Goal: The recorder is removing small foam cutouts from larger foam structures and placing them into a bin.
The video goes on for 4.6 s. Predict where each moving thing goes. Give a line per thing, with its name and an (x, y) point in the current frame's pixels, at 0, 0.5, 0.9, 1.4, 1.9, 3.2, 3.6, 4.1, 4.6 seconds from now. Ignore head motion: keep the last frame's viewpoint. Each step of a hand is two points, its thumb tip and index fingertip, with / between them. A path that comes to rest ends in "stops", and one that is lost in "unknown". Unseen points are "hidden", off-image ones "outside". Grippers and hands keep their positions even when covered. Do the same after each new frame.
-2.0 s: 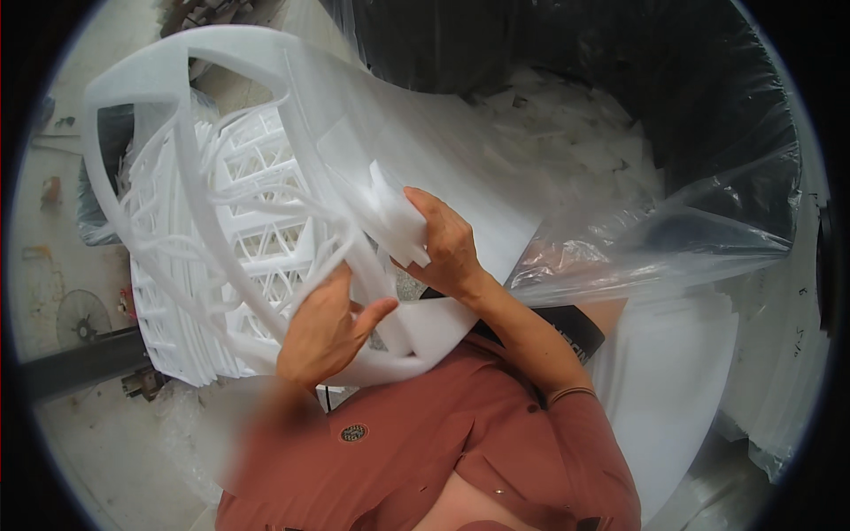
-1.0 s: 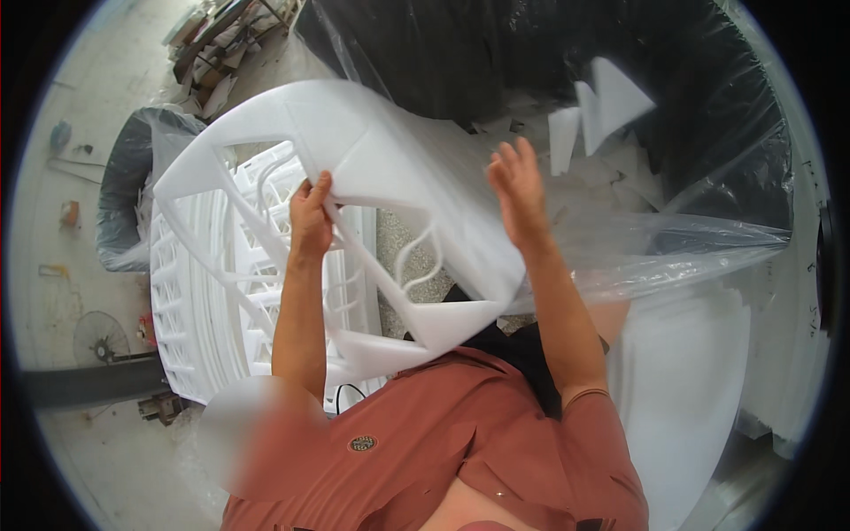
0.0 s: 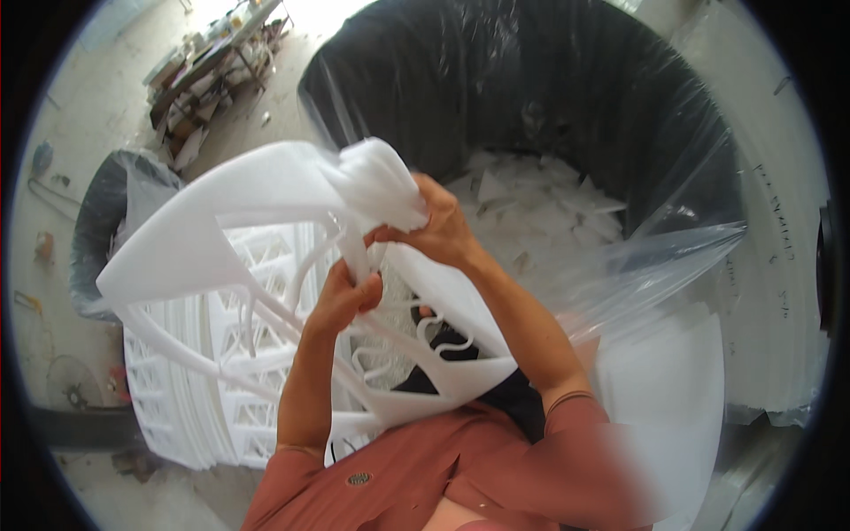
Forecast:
large white die-cut foam sheets: (339, 246) (366, 228) (323, 262) (340, 273) (367, 269) (343, 269) (360, 254) (351, 256) (355, 265)
bunch of white foam triangles: (382, 183) (488, 152) (530, 186) hidden hidden hidden hidden hidden hidden
bunch of white foam triangles: hidden hidden hidden hidden hidden (388, 274) (517, 193) hidden hidden
bunch of white foam triangles: hidden hidden hidden hidden hidden hidden hidden (461, 222) (411, 197)
left hand: (373, 268)/(378, 233) (371, 258)/(373, 230) (219, 225)/(231, 186) (280, 312)/(263, 306) (390, 312)/(392, 304) (372, 324)/(348, 302) (330, 251)/(316, 243) (385, 271)/(374, 235) (399, 305)/(396, 246)
right hand: (380, 233)/(392, 181) (518, 164)/(517, 153) (478, 308)/(500, 221) (436, 341)/(415, 320) (430, 379)/(435, 302) (411, 319)/(402, 275) (508, 228)/(509, 211) (473, 219)/(473, 212) (413, 239)/(435, 191)

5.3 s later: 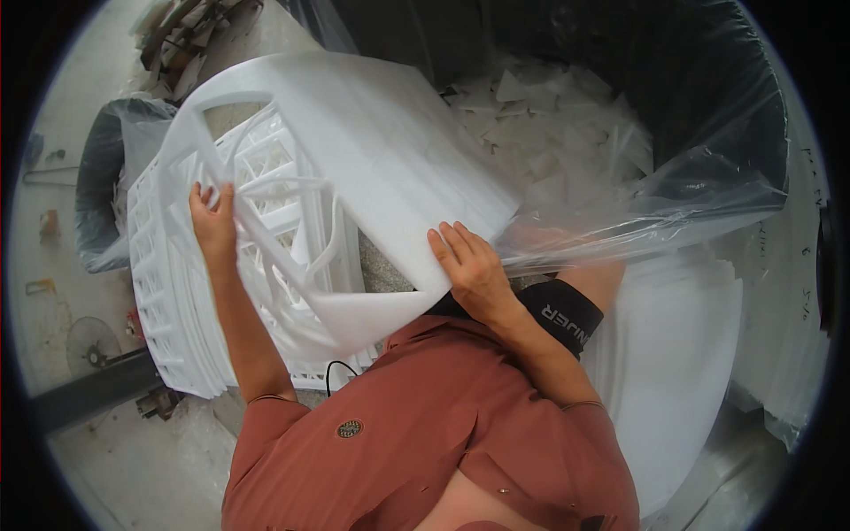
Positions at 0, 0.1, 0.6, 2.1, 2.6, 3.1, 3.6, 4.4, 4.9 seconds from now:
large white die-cut foam sheets: (339, 179) (352, 174) (365, 173) (339, 156) (377, 142) (380, 101) (368, 106) (393, 105) (410, 96)
bunch of white foam triangles: hidden hidden hidden (432, 173) (547, 126) hidden hidden hidden hidden
bunch of white foam triangles: hidden hidden hidden hidden hidden (490, 133) (628, 92) hidden hidden
left hand: (221, 183)/(205, 173) (266, 200)/(250, 194) (394, 234)/(392, 215) (384, 256)/(395, 201) (385, 210)/(401, 176) (421, 228)/(434, 195) (400, 191)/(404, 152) (388, 205)/(400, 144) (418, 288)/(420, 251)
right hand: (447, 268)/(433, 233) (448, 263)/(430, 236) (433, 292)/(439, 225) (411, 219)/(442, 134) (532, 147)/(543, 130) (464, 185)/(492, 111) (587, 93)/(631, 80) (592, 106)/(605, 74) (486, 62)/(514, 17)

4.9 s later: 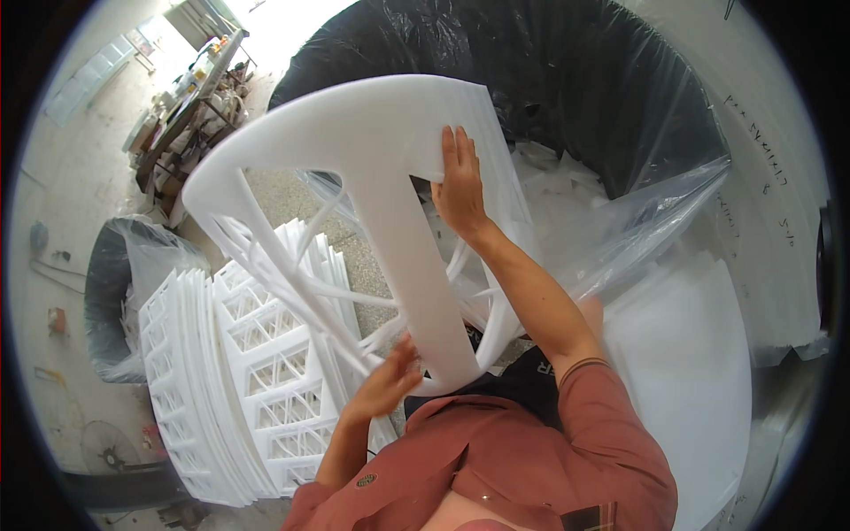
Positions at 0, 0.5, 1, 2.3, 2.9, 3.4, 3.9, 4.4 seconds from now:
large white die-cut foam sheets: (379, 219) (377, 249) (389, 246) (382, 267) (366, 260) (371, 270) stops
bunch of white foam triangles: hidden (404, 181) (433, 192) hidden hidden hidden hidden hidden
bunch of white foam triangles: hidden hidden hidden hidden (464, 290) (573, 237) (431, 240) (498, 173)
left hand: (421, 376)/(416, 345) (342, 235)/(351, 212) (361, 257)/(377, 204) (432, 280)/(423, 268) (423, 273)/(437, 280) (399, 270)/(401, 273) (415, 289)/(421, 271) (388, 278)/(411, 286)
right hand: (432, 172)/(442, 128) (424, 195)/(426, 149) (405, 216)/(418, 161) (505, 303)/(495, 290) (450, 326)/(483, 261) (572, 238)/(573, 230) (431, 300)/(434, 215) (510, 187)/(504, 162)

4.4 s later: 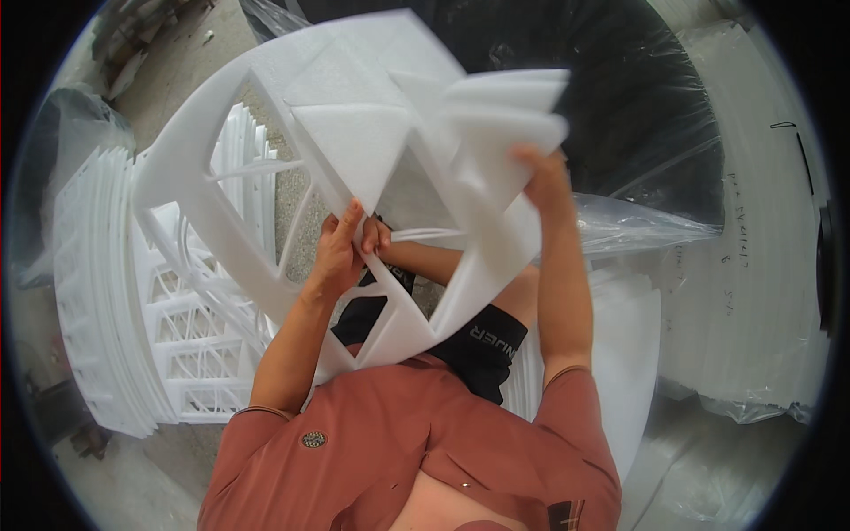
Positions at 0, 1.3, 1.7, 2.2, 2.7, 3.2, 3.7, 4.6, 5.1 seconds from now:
large white die-cut foam sheets: (339, 186) (327, 210) (313, 177) (322, 177) (339, 167) (331, 211) (329, 202) (311, 208) (319, 217)
bunch of white foam triangles: hidden (349, 136) (608, 50) hidden hidden hidden hidden hidden hidden
bunch of white foam triangles: hidden hidden hidden (366, 74) (532, 82) hidden hidden hidden hidden
bunch of white foam triangles: hidden hidden hidden hidden hidden hidden (390, 231) (421, 156) (396, 164)
left hand: (350, 199)/(371, 214) (273, 87)/(271, 94) (261, 84)/(266, 85) (282, 82)/(318, 82) (223, 78)/(245, 88) (384, 227)/(369, 221) (358, 205)/(371, 204) (335, 196)/(329, 178) (337, 213)/(346, 168)
right hand: (515, 146)/(513, 119) (391, 167)/(382, 130) (457, 80)/(516, 39) (344, 98)/(372, 64) (497, 150)/(493, 145) (463, 218)/(469, 194) (366, 273)/(421, 196) (398, 199)/(450, 148) (357, 248)/(403, 152)

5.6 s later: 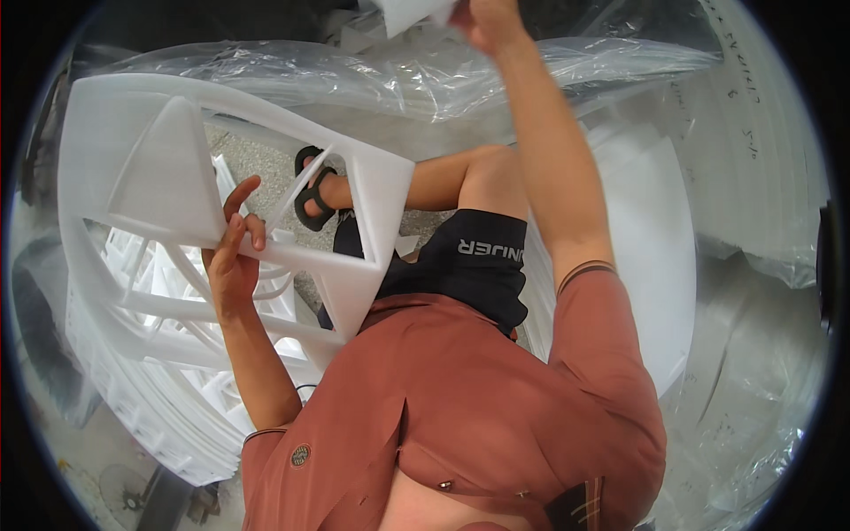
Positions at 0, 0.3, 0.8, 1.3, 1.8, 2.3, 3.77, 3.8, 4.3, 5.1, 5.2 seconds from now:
large white die-cut foam sheets: (219, 239) (209, 224) (168, 223) (181, 230) (226, 211) (219, 200) (232, 278) (240, 281) (242, 260) (217, 210) (210, 211)
bunch of white foam triangles: (166, 173) (176, 158) (96, 145) (219, 29) outside hidden hidden hidden hidden hidden hidden
bunch of white foam triangles: hidden hidden hidden hidden hidden hidden hidden hidden (264, 198) outside outside
left hand: (240, 213)/(224, 176) (249, 199)/(234, 180) (173, 164)/(173, 175) (221, 218)/(204, 161) (303, 234)/(282, 187) (170, 138)/(168, 134) (168, 177)/(159, 132) (168, 192)/(157, 141) (165, 166)/(149, 151) (119, 163)/(121, 168) (116, 163)/(117, 167)
right hand: outside (219, 162)/(214, 24) (152, 160)/(131, 110) (231, 57)/(235, 36) (273, 63)/(289, 45) (279, 112)/(282, 69) (170, 371)/(77, 140) (159, 362)/(88, 151) (244, 236)/(242, 137) outside outside

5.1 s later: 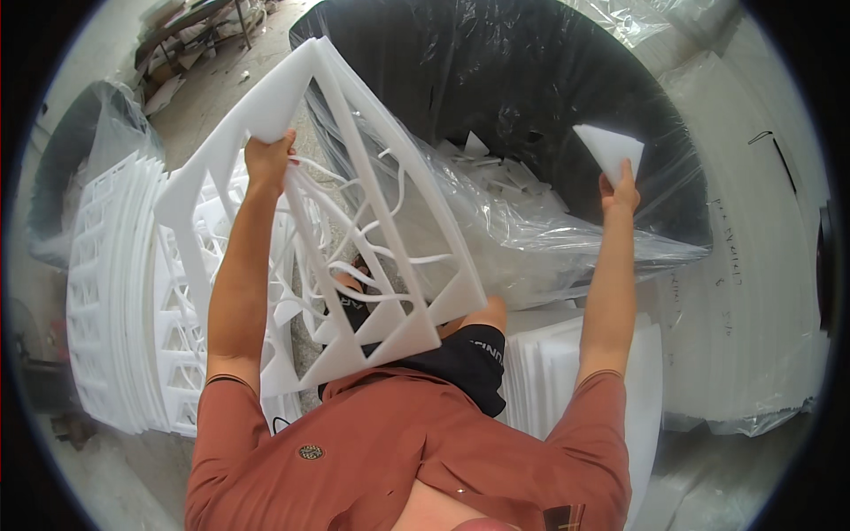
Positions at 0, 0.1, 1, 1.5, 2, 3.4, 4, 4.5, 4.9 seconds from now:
large white die-cut foam sheets: (325, 226) (320, 221) (445, 159) (492, 167) (243, 267) (225, 277) stops
bunch of white foam triangles: (612, 151) (593, 148) hidden hidden hidden hidden hidden hidden hidden
left hand: (300, 126)/(295, 130) (298, 123)/(293, 126) (450, 330)/(466, 308) (313, 242)/(335, 230) (166, 437)/(154, 413) (252, 350)/(259, 351) (277, 294)/(276, 291) (395, 172)/(417, 142) (384, 133)/(415, 112)
right hand: (621, 154)/(614, 162) (603, 159)/(611, 171) (591, 215)/(574, 202) (697, 281)/(684, 264) (473, 273)/(442, 226) (454, 326)/(459, 310) (484, 348)/(491, 336) (518, 367)/(541, 350) (537, 415)/(573, 398)

